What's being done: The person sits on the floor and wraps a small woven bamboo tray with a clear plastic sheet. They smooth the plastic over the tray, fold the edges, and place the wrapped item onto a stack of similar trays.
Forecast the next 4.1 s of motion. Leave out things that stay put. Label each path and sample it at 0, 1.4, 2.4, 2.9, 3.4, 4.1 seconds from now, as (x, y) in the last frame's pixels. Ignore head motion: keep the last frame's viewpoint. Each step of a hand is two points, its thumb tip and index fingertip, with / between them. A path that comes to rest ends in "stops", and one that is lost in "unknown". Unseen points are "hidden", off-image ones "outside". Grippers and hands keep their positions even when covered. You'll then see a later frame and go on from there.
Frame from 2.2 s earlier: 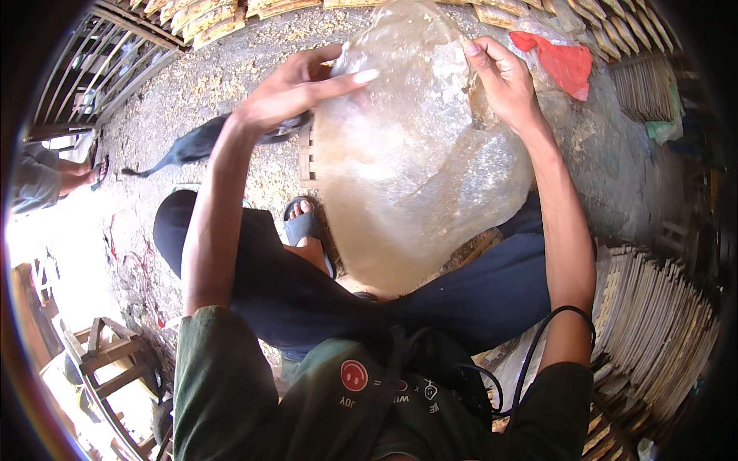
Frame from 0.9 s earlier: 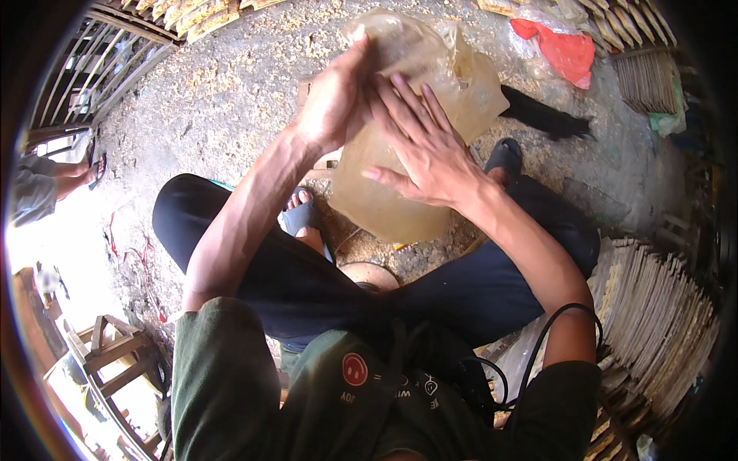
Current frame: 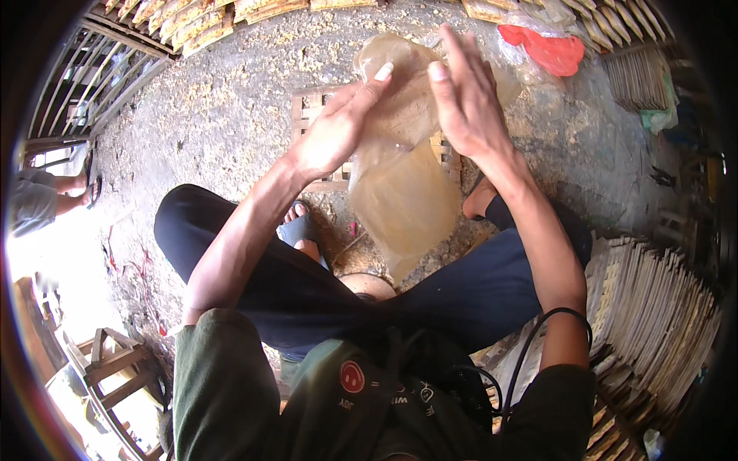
translucent plastic sheet: (406, 150) (370, 110) (410, 97) (401, 106) (381, 114) (355, 140)
left hand: (382, 72)/(408, 82) (238, 50)/(252, 44) (360, 68)/(386, 83) (362, 65)/(388, 71) (355, 63)/(379, 74) (334, 74)/(357, 73)
right hand: (418, 81)/(442, 27) (458, 57)/(446, 57) (392, 141)/(392, 74) (413, 110)/(421, 54) (432, 108)/(441, 47) (456, 88)/(466, 49)

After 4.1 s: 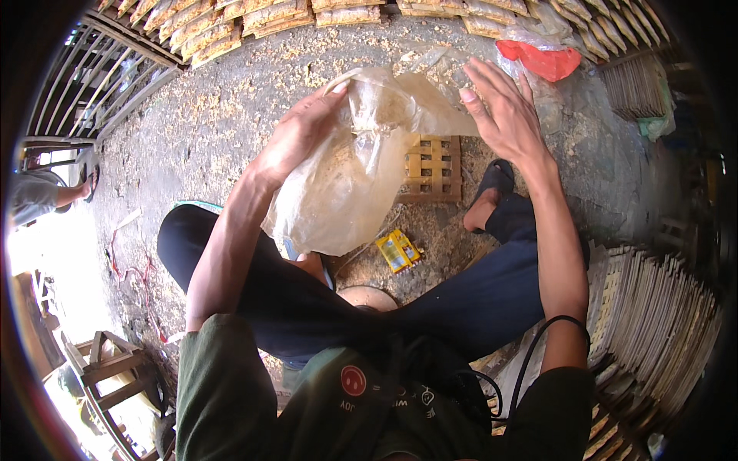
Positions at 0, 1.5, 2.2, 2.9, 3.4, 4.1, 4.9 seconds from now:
translucent plastic sheet: (360, 152) (395, 118) (362, 137) (350, 130) (312, 135) (339, 111) (287, 141)
left hand: (340, 90)/(361, 88) (376, 60)/(398, 72) (335, 58)/(377, 58) (283, 86)/(335, 57) (237, 69)/(284, 47) (252, 98)/(301, 81) (225, 92)/(286, 68)
right hand: (454, 103)/(464, 64) (447, 54)/(455, 18) (415, 90)/(431, 40) (401, 80)/(410, 38) (394, 83)/(383, 67) (440, 31)/(450, 9) (356, 115)/(352, 64)

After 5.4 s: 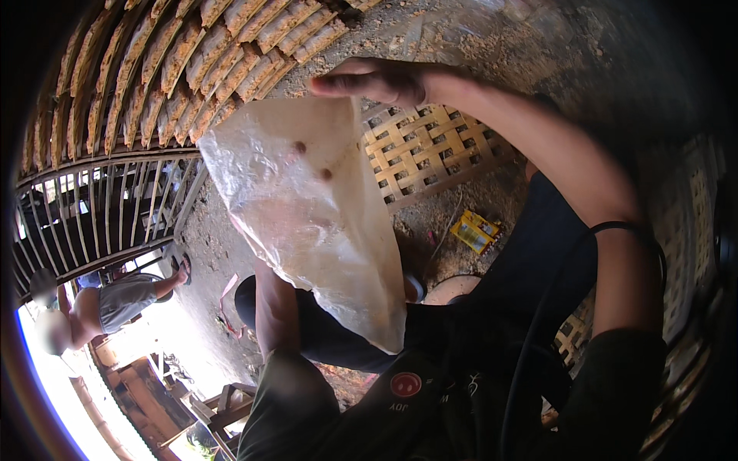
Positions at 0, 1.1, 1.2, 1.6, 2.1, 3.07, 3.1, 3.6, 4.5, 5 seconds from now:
translucent plastic sheet: (314, 207) (398, 142) (393, 131) (373, 169) (343, 154) (336, 151) (333, 151) (312, 152) (311, 162) (317, 141)
left hand: (225, 187)/(258, 144) (353, 126)/(376, 125) (330, 123)/(362, 111) (297, 129)/(334, 102) (290, 136)/(325, 109) (259, 165)/(285, 136) (255, 166)/(283, 135) (245, 164)/(271, 130) (224, 184)/(233, 149) (210, 181)/(222, 161)
right hand: (317, 88)/(316, 110) (361, 73)/(348, 50) (365, 100)/(340, 60) (371, 160)/(353, 91) (367, 165)/(359, 101) (361, 155)/(327, 95) (357, 164)/(319, 103) (345, 195)/(312, 112) (378, 63)/(380, 66) (387, 16)/(387, 16)

